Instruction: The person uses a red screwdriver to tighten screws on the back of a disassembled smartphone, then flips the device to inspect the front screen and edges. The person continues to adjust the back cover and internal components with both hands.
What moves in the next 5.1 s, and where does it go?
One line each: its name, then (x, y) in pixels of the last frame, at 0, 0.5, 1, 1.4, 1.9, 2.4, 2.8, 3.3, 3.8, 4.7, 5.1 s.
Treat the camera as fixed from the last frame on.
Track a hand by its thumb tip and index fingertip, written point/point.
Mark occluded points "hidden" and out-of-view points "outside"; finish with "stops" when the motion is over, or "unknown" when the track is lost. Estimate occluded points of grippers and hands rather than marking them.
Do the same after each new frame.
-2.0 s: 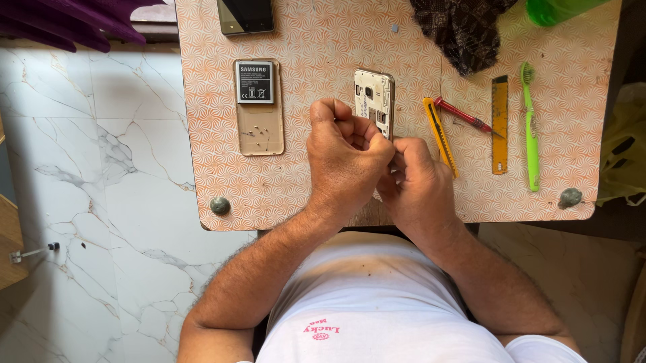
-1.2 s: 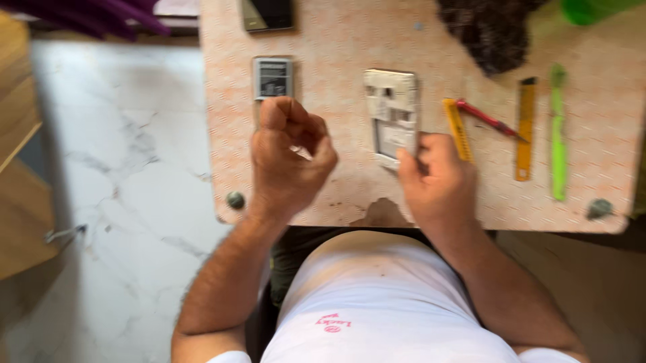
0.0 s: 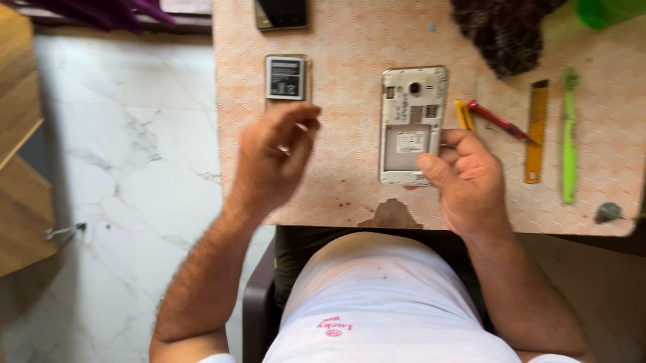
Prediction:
gold smartphone: (412, 125) (401, 129) (406, 140) (406, 142) (400, 144) (401, 146) (401, 144) (401, 141) (406, 139) stops
left hand: (313, 126)/(321, 112) (369, 130)/(386, 121) (372, 133)/(389, 128) (372, 133)/(367, 107) (374, 135)/(365, 101) (373, 135)/(360, 98) (374, 131)/(358, 102) (374, 129)/(358, 105) (319, 127)/(295, 99) (255, 121)/(262, 106) (260, 109)/(262, 100)
right hand: (425, 159)/(427, 139) (437, 153)/(423, 143) (434, 165)/(426, 155) (423, 172)/(426, 162) (407, 177)/(419, 166) (409, 176)/(419, 166) (411, 172)/(419, 161) (413, 166)/(421, 159) (419, 164)/(424, 158) stops

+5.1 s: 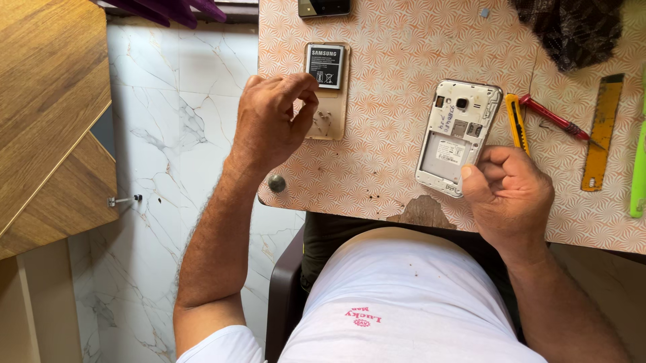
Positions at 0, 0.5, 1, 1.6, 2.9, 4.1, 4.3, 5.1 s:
gold smartphone: (458, 138) (447, 145) (455, 151) (451, 138) (455, 160) (461, 162) (458, 150) (456, 169)
left hand: (312, 99)/(315, 90) (424, 143)/(432, 120) (428, 147)/(441, 121) (427, 137)/(435, 121) (442, 149)/(443, 137) (434, 134)/(432, 112) (432, 132)/(432, 107) (421, 130)/(436, 115)
right hand: (468, 172)/(475, 161) (475, 176)/(468, 156) (484, 181)/(476, 165) (538, 129)/(533, 105) (454, 195)/(441, 126) (491, 168)/(435, 148) (476, 163)/(456, 143) (474, 165)/(454, 135)

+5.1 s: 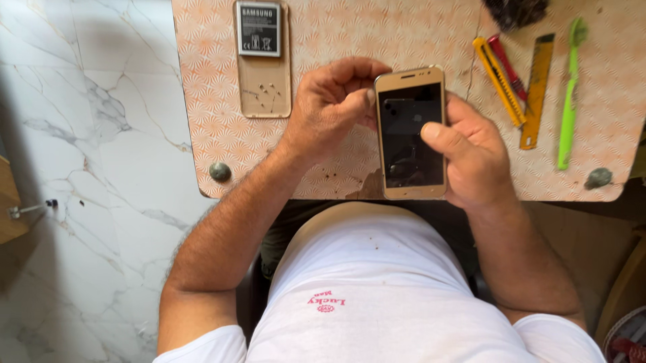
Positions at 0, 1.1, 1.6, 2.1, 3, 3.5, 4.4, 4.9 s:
gold smartphone: (411, 133) (411, 130) (415, 129) (414, 128) (406, 125) (404, 125) (413, 121) (410, 119)
left hand: (371, 92)/(386, 74) (376, 96)/(388, 79) (374, 97)/(392, 83) (367, 102)/(392, 85) (377, 93)/(387, 78) (368, 99)/(385, 78) (380, 107)/(402, 90) (380, 103)/(396, 83)
right hand: (431, 127)/(406, 95) (424, 129)/(414, 83) (436, 119)/(417, 86) (440, 117)/(422, 79) (430, 111)/(413, 78) (426, 110)/(414, 80) (443, 102)/(428, 72) (441, 101)/(427, 68)

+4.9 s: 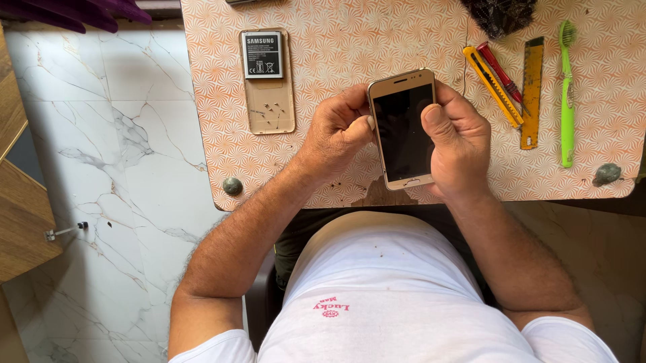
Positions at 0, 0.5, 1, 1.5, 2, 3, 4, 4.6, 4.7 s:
gold smartphone: (406, 129) (406, 130) (407, 127) (404, 121) (406, 121) (413, 114) stops
left hand: (377, 116)/(392, 96) (373, 120)/(391, 102) (372, 128)/(391, 102) (373, 130)/(389, 99) (378, 130)/(392, 100) (382, 138)/(398, 111) (377, 139)/(397, 115) (379, 137)/(397, 114) (383, 134)/(398, 113)
right hand: (431, 111)/(418, 81) (430, 114)/(416, 82) (430, 106)/(418, 81) (428, 103)/(419, 77) (432, 98)/(420, 76) (440, 93)/(430, 72) stops

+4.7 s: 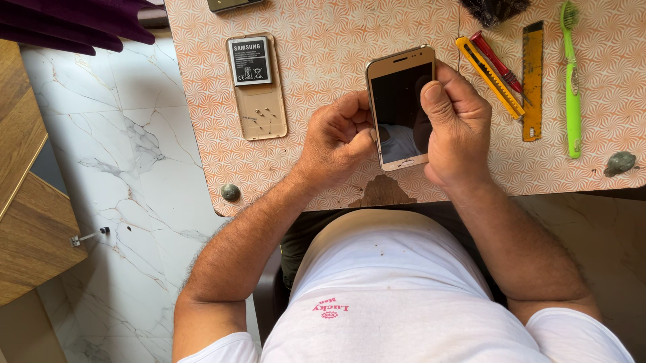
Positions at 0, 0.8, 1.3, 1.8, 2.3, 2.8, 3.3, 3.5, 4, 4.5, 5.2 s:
gold smartphone: (404, 108) (401, 107) (400, 100) (406, 111) (406, 117) (403, 117) (406, 118) (406, 119) (408, 120) (410, 119) (400, 122)
left hand: (377, 131)/(390, 109) (372, 129)/(386, 101) (370, 123)/(382, 95) (365, 133)/(386, 105) (363, 133)/(389, 108) (361, 131)/(386, 104) (368, 131)/(387, 108) (367, 131)/(388, 107) (370, 132)/(389, 107) (375, 132)/(393, 106) (382, 135)/(397, 104)
right hand: (429, 88)/(417, 64) (429, 84)/(412, 65) (384, 155)/(433, 52) (443, 155)/(419, 103) (449, 159)/(423, 109) (449, 158)/(422, 107) (455, 151)/(422, 107) (453, 155)/(421, 110) (442, 160)/(423, 109) (440, 161)/(422, 107) (415, 171)/(410, 106)

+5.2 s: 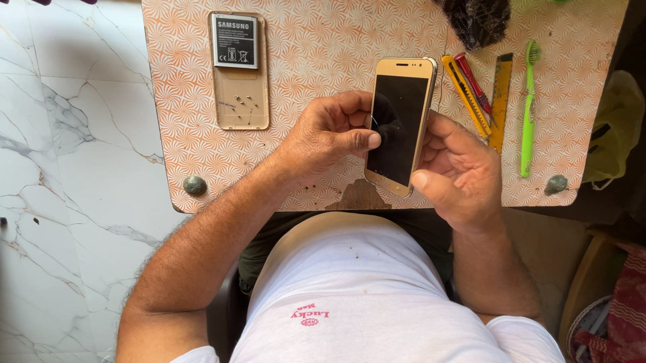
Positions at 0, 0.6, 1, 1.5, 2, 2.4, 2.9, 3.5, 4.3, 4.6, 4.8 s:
gold smartphone: (400, 126) (398, 127) (398, 128) (400, 124) (400, 124) (396, 127) (404, 115) (405, 116) (384, 112) stops
left hand: (379, 137)/(391, 107) (377, 138)/(389, 110) (377, 139)/(391, 110) (376, 137)/(388, 108) (376, 137)/(387, 108) (377, 139)/(388, 108) (371, 133)/(387, 101) (376, 131)/(381, 85) (361, 116)/(382, 86) stops
right hand: (417, 176)/(413, 112) (418, 173)/(412, 112) (419, 172)/(411, 114) (426, 164)/(413, 117) (425, 167)/(415, 117) (416, 175)/(409, 115) (419, 144)/(415, 107) (426, 141)/(420, 102) (419, 128)/(415, 100) (421, 127)/(419, 105) (424, 123)/(421, 106)

